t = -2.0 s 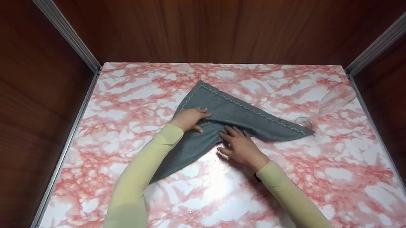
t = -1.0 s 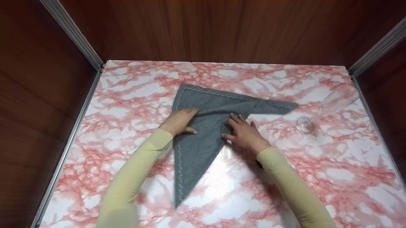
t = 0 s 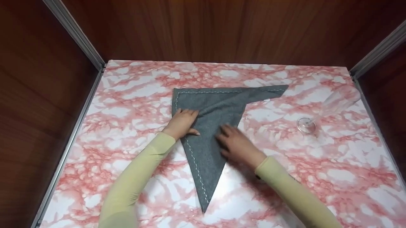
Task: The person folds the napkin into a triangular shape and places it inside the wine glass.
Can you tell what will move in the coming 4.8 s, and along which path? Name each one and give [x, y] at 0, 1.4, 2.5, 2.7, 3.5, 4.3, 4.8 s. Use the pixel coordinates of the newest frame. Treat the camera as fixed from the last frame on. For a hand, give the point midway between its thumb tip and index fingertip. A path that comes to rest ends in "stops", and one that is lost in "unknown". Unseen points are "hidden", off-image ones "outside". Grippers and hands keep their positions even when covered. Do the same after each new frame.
left hand: [203, 121] [205, 128] [206, 111] [206, 111] [203, 121] [202, 118] [204, 116]
right hand: [221, 139] [233, 136] [232, 137] [232, 137] [236, 130] [234, 129] [232, 136]

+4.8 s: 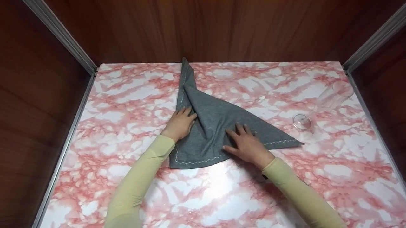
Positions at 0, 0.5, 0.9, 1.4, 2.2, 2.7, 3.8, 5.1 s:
gray cloth napkin with white stitching: [214, 124] [212, 121] [208, 120] [209, 123] [214, 123] [223, 116] [230, 114] [230, 115]
left hand: [199, 116] [191, 120] [188, 125] [192, 135] [213, 145] unknown
right hand: [228, 136] [232, 133] [233, 128] [235, 125] [232, 144] [242, 135] [240, 156] [237, 164]

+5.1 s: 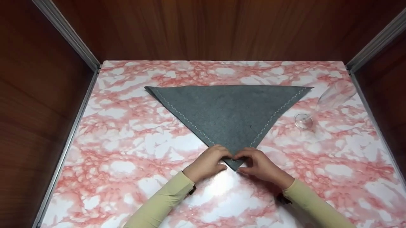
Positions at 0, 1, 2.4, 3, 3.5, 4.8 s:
left hand: [233, 160] [234, 160] [236, 151] [236, 155] [236, 157] [237, 151]
right hand: [238, 162] [238, 163] [240, 154] [237, 156] [237, 154] [239, 151]

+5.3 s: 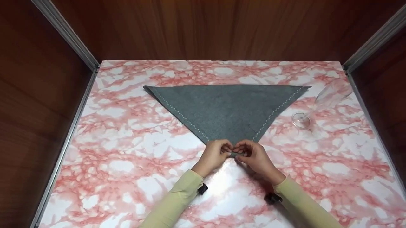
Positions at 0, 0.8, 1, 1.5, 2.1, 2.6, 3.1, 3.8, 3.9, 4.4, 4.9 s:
left hand: [235, 149] [235, 151] [236, 151] [235, 148] [234, 149] [235, 148] [234, 145] [235, 143] [235, 142] stops
right hand: [238, 149] [238, 148] [238, 148] [237, 148] [238, 146] [238, 145] stops

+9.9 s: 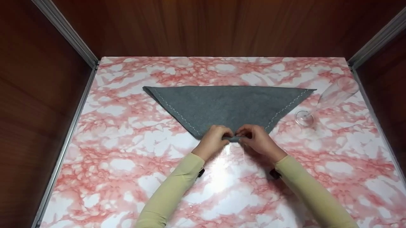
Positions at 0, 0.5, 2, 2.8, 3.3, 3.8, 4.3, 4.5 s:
left hand: [234, 137] [233, 137] [232, 132] [234, 133] [234, 133] [234, 129] stops

